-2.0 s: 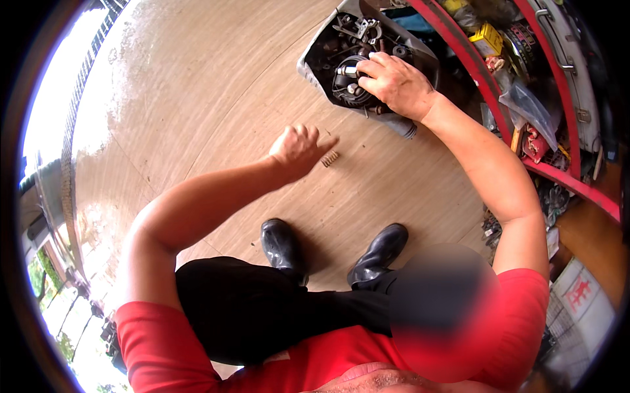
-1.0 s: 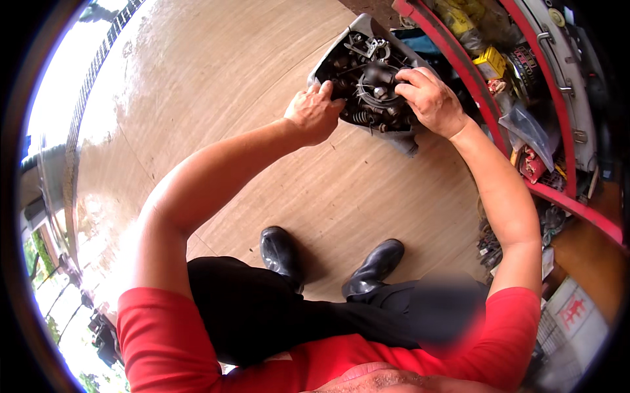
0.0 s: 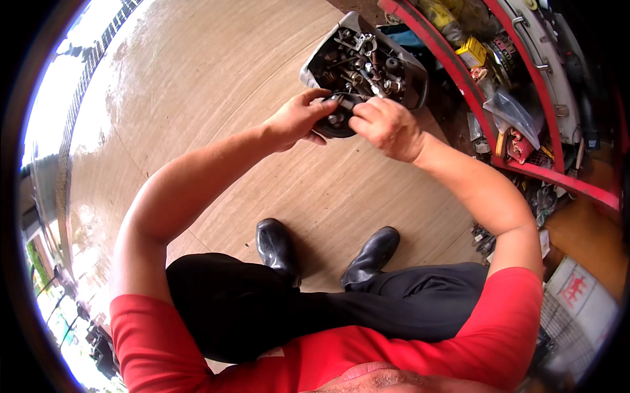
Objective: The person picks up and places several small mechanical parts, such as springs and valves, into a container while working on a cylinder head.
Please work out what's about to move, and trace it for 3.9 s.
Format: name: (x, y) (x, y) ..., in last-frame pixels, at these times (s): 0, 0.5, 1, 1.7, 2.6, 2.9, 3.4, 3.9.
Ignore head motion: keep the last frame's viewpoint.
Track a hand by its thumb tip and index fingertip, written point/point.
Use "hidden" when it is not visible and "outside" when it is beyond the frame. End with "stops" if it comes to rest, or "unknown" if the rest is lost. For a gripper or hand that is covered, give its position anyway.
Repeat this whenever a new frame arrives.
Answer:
round black cup holding metal nuts: (338, 115) (284, 139) (282, 145) stops
curved metal bracket with silver arm: (365, 44) (353, 44) (348, 55) (317, 82) (333, 81) (361, 35) (303, 137) (314, 147)
left hand: (332, 99)/(331, 98) (281, 138)/(282, 121) (289, 137)/(285, 123) (314, 327)/(329, 259) (311, 308)/(345, 240) (306, 310)/(343, 249) (313, 301)/(354, 250) (304, 311)/(341, 252)
right hand: (363, 127)/(364, 123) (356, 58)/(363, 47) (343, 64)/(354, 53) (329, 79)/(332, 59) (341, 81)/(337, 68) (352, 45)/(360, 28) (303, 147)/(308, 132) (315, 112)/(313, 102)

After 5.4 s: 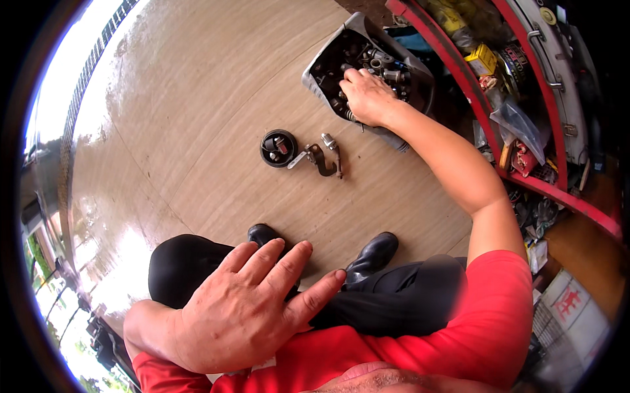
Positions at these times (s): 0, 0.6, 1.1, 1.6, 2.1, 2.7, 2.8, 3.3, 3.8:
left hand: (300, 324)/(332, 275) (309, 324)/(343, 281) (304, 326)/(337, 282) (309, 322)/(343, 279) (310, 324)/(348, 285) (306, 326)/(344, 285) (304, 326)/(342, 285) (292, 312)/(333, 278) (301, 318)/(338, 272)
right hand: (353, 95)/(347, 89) (345, 72)/(334, 59) (374, 95)/(363, 87) (339, 66)/(338, 64) (353, 60)/(346, 58) (352, 64)/(351, 61) (344, 61)/(344, 58) (339, 65)/(333, 66) (335, 57)/(331, 53)

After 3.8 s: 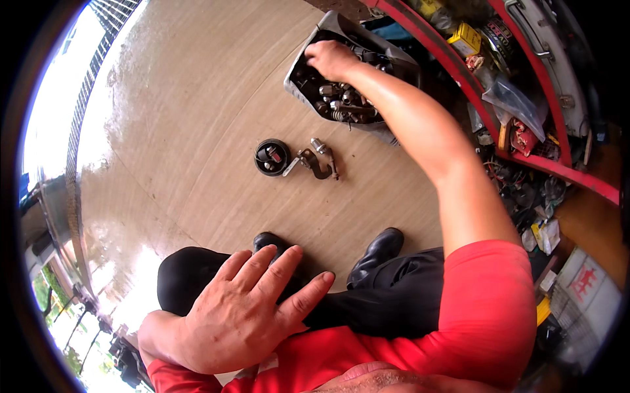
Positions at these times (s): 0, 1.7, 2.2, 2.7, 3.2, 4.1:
left hand: (297, 323)/(326, 277) (305, 336)/(329, 291) (290, 329)/(315, 287) (296, 334)/(321, 291) (291, 330)/(315, 287) (289, 331)/(313, 289)
right hand: (316, 59)/(312, 56) (322, 69)/(323, 65) (349, 84)/(344, 83) (320, 62)/(315, 60) (327, 59)/(323, 59) (356, 73)/(354, 74)

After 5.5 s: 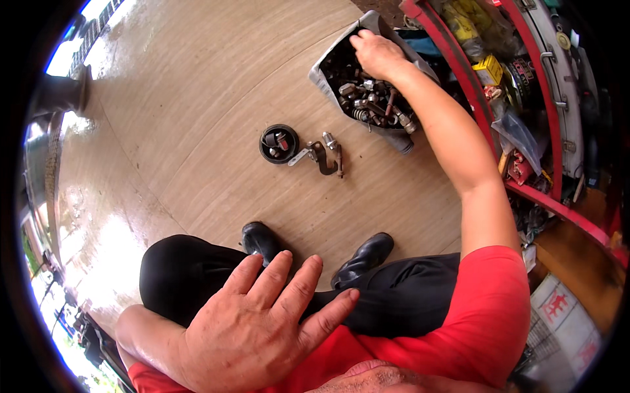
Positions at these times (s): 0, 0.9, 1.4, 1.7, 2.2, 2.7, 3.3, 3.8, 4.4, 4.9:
left hand: (307, 327)/(351, 293) (305, 317)/(345, 285) (306, 316)/(348, 290) (305, 318)/(348, 292) (310, 317)/(350, 290) (311, 317)/(351, 290) (308, 314)/(349, 284) (308, 321)/(349, 294) (310, 319)/(350, 288) (316, 318)/(358, 290)
right hand: (360, 51)/(359, 47) (349, 66)/(348, 63) (369, 56)/(364, 49) (369, 68)/(351, 56) (358, 56)/(354, 48) (368, 56)/(360, 53) (360, 44)/(359, 40) (356, 48)/(358, 49) (353, 69)/(351, 64) (366, 52)/(364, 49)

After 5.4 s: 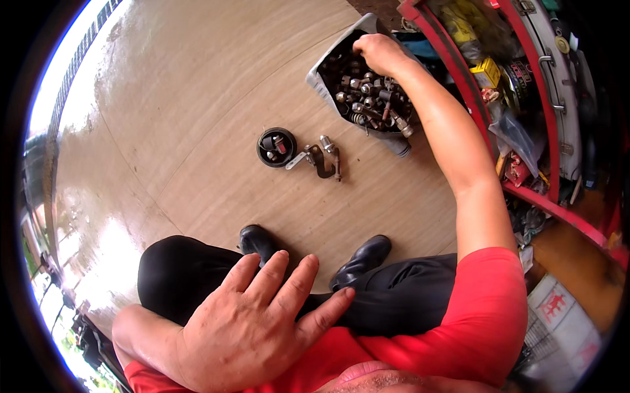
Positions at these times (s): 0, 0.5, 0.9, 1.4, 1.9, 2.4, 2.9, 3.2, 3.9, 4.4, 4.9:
small round metal nut: hidden hidden hidden hidden hidden hidden hidden hidden (305, 117) (259, 92) (259, 92)
left hand: (303, 325)/(341, 293) (307, 327)/(346, 295) (312, 328)/(350, 292) (305, 327)/(342, 295) (308, 325)/(347, 295) (309, 329)/(345, 295) (315, 334)/(350, 298) (312, 336)/(347, 294) (309, 332)/(344, 292) (306, 321)/(348, 288) (300, 324)/(343, 292)
right hand: (362, 51)/(355, 49) (373, 60)/(365, 53) (356, 62)/(351, 58) (361, 90)/(358, 87) (369, 56)/(367, 49) (362, 55)/(358, 53) (360, 66)/(355, 60) (338, 66)/(340, 56) (349, 88)/(343, 74) (351, 47)/(352, 47) (358, 52)/(358, 48)

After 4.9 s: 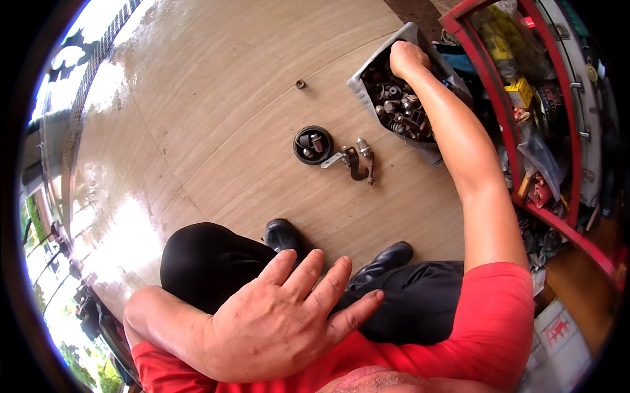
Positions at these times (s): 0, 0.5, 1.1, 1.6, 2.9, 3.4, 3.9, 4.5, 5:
curved metal bracket with silver arm: (350, 158) (350, 158) (350, 158) (350, 158) (350, 158) (354, 164) (352, 175) stops
silver-tipped sensor with rusty stem: (368, 157) (368, 157) (368, 157) (368, 157) (368, 157) (367, 154) (358, 140) (357, 146) (363, 149)
small dark threaded fitting: hidden hidden (413, 67) (443, 75) hidden hidden hidden hidden hidden
left hand: (330, 320)/(375, 293) (331, 321)/(373, 290) (337, 328)/(379, 294) (348, 336)/(394, 301) (343, 347)/(387, 315) (339, 343)/(383, 316) (337, 344)/(379, 315) (329, 343)/(371, 309) (340, 344)/(379, 307)
right hand: (400, 60)/(399, 56) (402, 65)/(401, 60) (412, 72)/(408, 64) (454, 75)/(438, 71) (369, 169)/(380, 166) (368, 155)/(375, 153) (347, 146)/(364, 141) (360, 161)/(359, 154) (364, 163)/(363, 155)

